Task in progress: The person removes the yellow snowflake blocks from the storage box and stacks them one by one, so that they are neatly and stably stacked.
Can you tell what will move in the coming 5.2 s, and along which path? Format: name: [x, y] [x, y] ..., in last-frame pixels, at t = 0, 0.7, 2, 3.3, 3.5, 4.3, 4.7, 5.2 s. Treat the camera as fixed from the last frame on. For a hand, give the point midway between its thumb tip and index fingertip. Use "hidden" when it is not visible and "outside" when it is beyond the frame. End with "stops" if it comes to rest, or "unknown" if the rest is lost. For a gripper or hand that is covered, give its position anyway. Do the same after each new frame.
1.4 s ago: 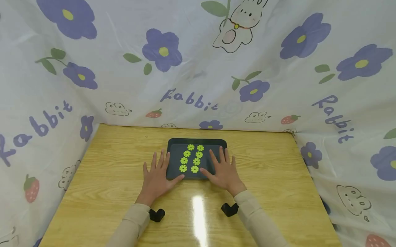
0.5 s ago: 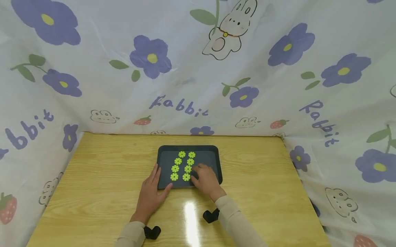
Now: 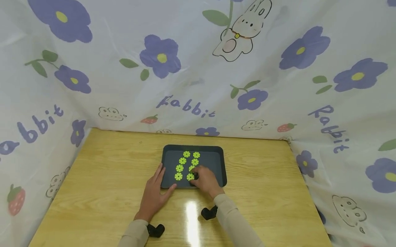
yellow snowflake block: [190, 177] [190, 177] [190, 177] [199, 174] [210, 168] [236, 171] stops
right hand: [185, 176] [183, 177] [184, 176] [193, 174] [204, 169] [230, 171] stops

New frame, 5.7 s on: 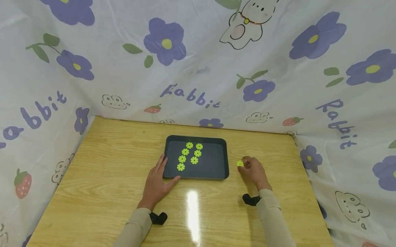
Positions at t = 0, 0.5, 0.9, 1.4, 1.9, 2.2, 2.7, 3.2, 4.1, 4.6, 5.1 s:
yellow snowflake block: [194, 160] [194, 160] [194, 160] [194, 161] [195, 161] [194, 162] [195, 161] [210, 155] [243, 161] stops
right hand: [234, 161] [212, 149] [190, 159] [188, 161] [188, 161] [188, 162] [189, 161] [204, 156] [236, 161] stops

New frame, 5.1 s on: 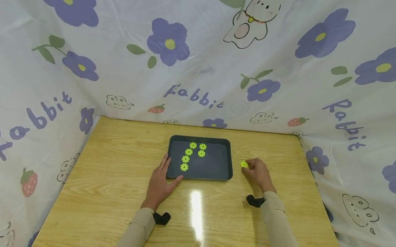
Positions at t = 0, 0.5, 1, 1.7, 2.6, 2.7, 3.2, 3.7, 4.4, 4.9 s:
yellow snowflake block: [202, 153] [202, 153] [202, 153] [200, 153] [201, 156] [200, 156] [200, 156] [200, 156] [201, 158] [219, 151]
right hand: [238, 164] [238, 164] [222, 148] [194, 156] [194, 156] [194, 156] [194, 156] [194, 156] [194, 158] [213, 152]

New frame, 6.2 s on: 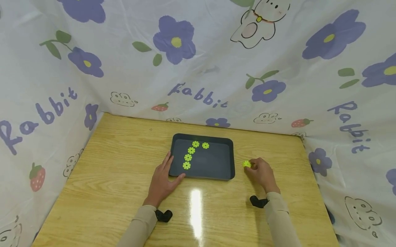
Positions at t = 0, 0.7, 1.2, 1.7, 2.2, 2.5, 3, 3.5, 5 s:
yellow snowflake block: [205, 145] [205, 145] [205, 145] [205, 150] [206, 151] [207, 152] [210, 155] [221, 153] [247, 163]
right hand: [241, 164] [239, 157] [214, 147] [200, 151] [200, 152] [200, 153] [203, 154] [213, 153] [240, 163]

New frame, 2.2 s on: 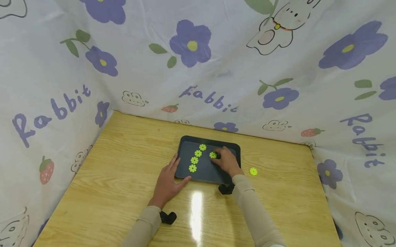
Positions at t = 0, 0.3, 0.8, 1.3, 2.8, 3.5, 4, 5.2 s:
yellow snowflake block: [213, 155] [214, 156] [217, 159] [228, 158] [255, 169] stops
right hand: [206, 155] [206, 156] [210, 158] [220, 157] [247, 168] [247, 169] [246, 167] [190, 164]

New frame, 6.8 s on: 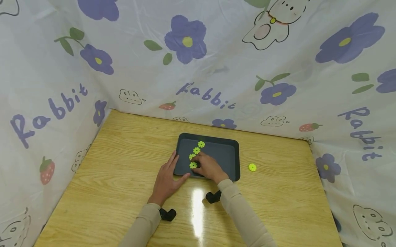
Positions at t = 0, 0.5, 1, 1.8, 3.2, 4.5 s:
yellow snowflake block: [193, 165] [194, 165] [194, 164] [196, 166] [246, 156] [253, 166]
right hand: [186, 164] [187, 164] [187, 164] [190, 166] [238, 156] [246, 165]

